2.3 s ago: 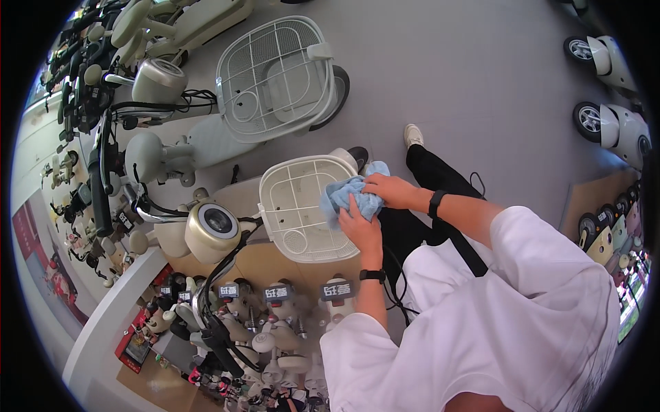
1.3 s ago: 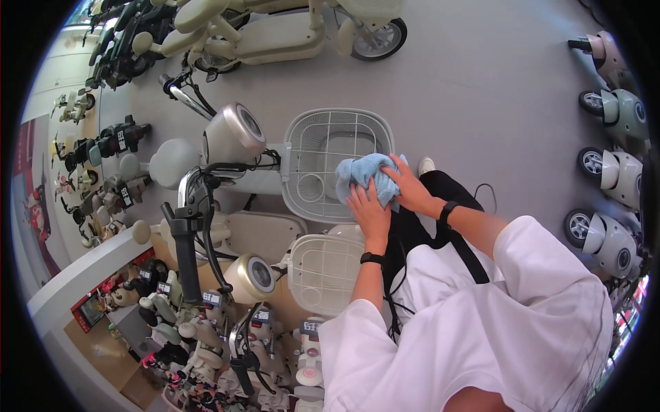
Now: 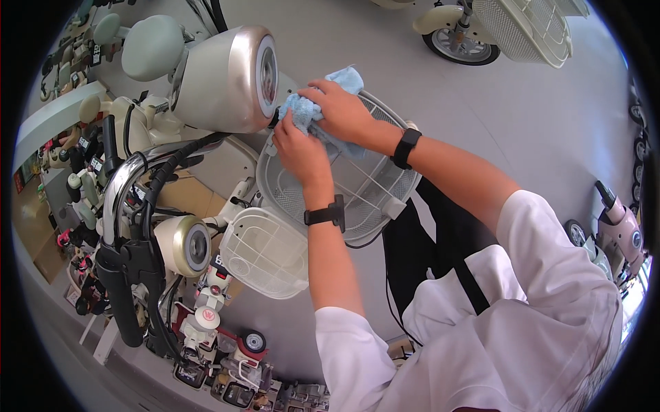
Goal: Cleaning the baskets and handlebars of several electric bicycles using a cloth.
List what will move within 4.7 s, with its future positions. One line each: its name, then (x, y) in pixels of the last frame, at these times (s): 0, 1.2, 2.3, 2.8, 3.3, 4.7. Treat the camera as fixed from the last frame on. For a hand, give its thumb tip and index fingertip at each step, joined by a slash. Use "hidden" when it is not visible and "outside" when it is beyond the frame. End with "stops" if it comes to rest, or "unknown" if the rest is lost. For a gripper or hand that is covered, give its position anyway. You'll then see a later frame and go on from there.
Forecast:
light blue cloth: (312, 108) (371, 220) (296, 202) (327, 216) (389, 211) (373, 121)
left hand: (304, 128)/(289, 108) (364, 240)/(359, 223) (311, 213)/(294, 206) (341, 227)/(327, 219) (401, 227)/(391, 219) (381, 129)/(371, 110)
right hand: (318, 117)/(301, 93) (388, 232)/(371, 220) (316, 212)/(294, 203) (348, 225)/(330, 219) (410, 215)/(393, 212) (397, 121)/(380, 104)

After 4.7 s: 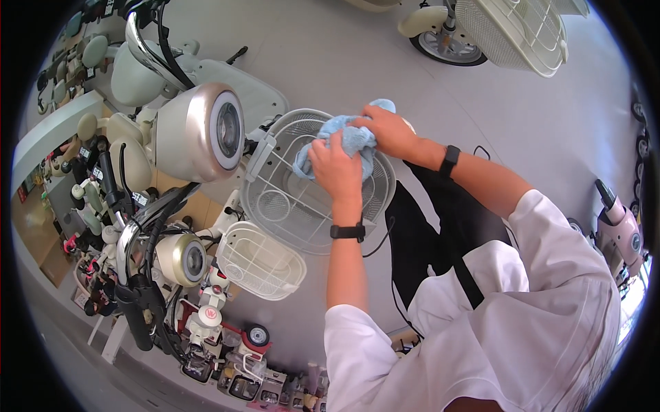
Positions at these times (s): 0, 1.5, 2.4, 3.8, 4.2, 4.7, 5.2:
light blue cloth: (345, 141) (348, 196) (526, 106) hidden hidden hidden hidden
left hand: (353, 149)/(341, 132) (346, 217)/(334, 206) (501, 132)/(527, 97) unknown
right hand: (370, 139)/(352, 124) (356, 203)/(346, 199) (534, 146)/(539, 105) unknown

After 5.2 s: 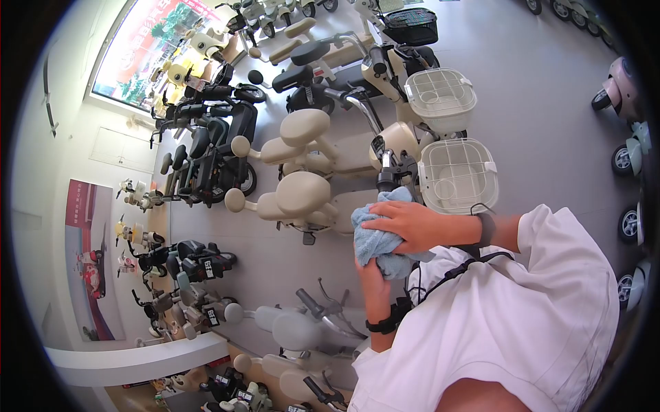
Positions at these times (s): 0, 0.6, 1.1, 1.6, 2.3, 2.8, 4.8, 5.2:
light blue cloth: (379, 236) (388, 267) (451, 178) (383, 143) (387, 143) (391, 144) (474, 184) (479, 186)
left hand: (370, 243)/(366, 230) (376, 277)/(373, 264) (459, 197)/(437, 171) (387, 141)/(370, 143) (394, 147)/(375, 145) (405, 149)/(386, 147) (474, 199)/(465, 179) (488, 199)/(480, 181)
right hand: (393, 247)/(365, 225) (406, 288)/(380, 266) (463, 188)/(452, 161) (393, 145)/(391, 131) (398, 154)/(395, 137) (405, 154)/(400, 141) (481, 191)/(474, 175) (488, 192)/(489, 172)

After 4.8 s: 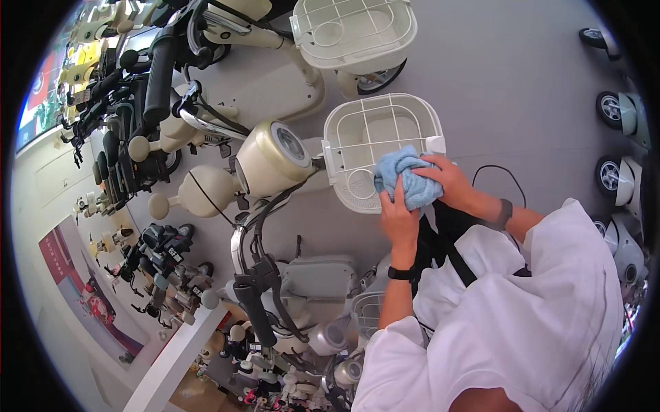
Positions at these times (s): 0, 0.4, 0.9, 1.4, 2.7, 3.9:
light blue cloth: (407, 178) (419, 163) (411, 130) (397, 114) (434, 148) (431, 178)
left hand: (408, 195)/(394, 172) (432, 180)/(421, 157) (420, 136)/(407, 116) (399, 121)/(386, 106) (439, 157)/(428, 134) (434, 184)/(423, 175)
right hand: (419, 187)/(408, 167) (432, 168)/(435, 144) (422, 129)/(427, 112) (405, 112)/(409, 102) (439, 149)/(444, 136) (429, 168)/(438, 157)

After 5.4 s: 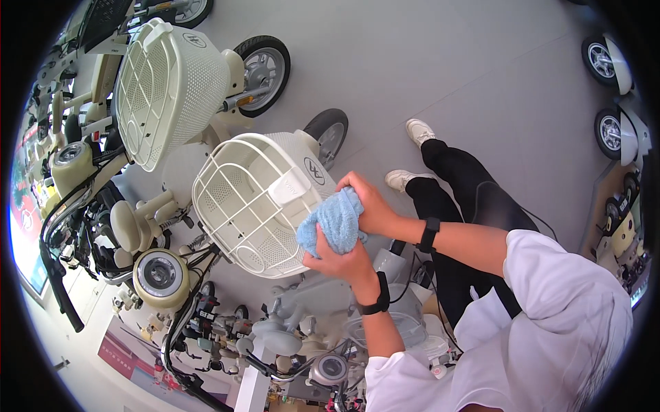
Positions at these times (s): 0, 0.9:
light blue cloth: (333, 221) (338, 180)
left hand: (346, 224)/(319, 222) (359, 181)/(336, 194)
right hand: (337, 208)/(343, 186) (331, 166)/(329, 153)

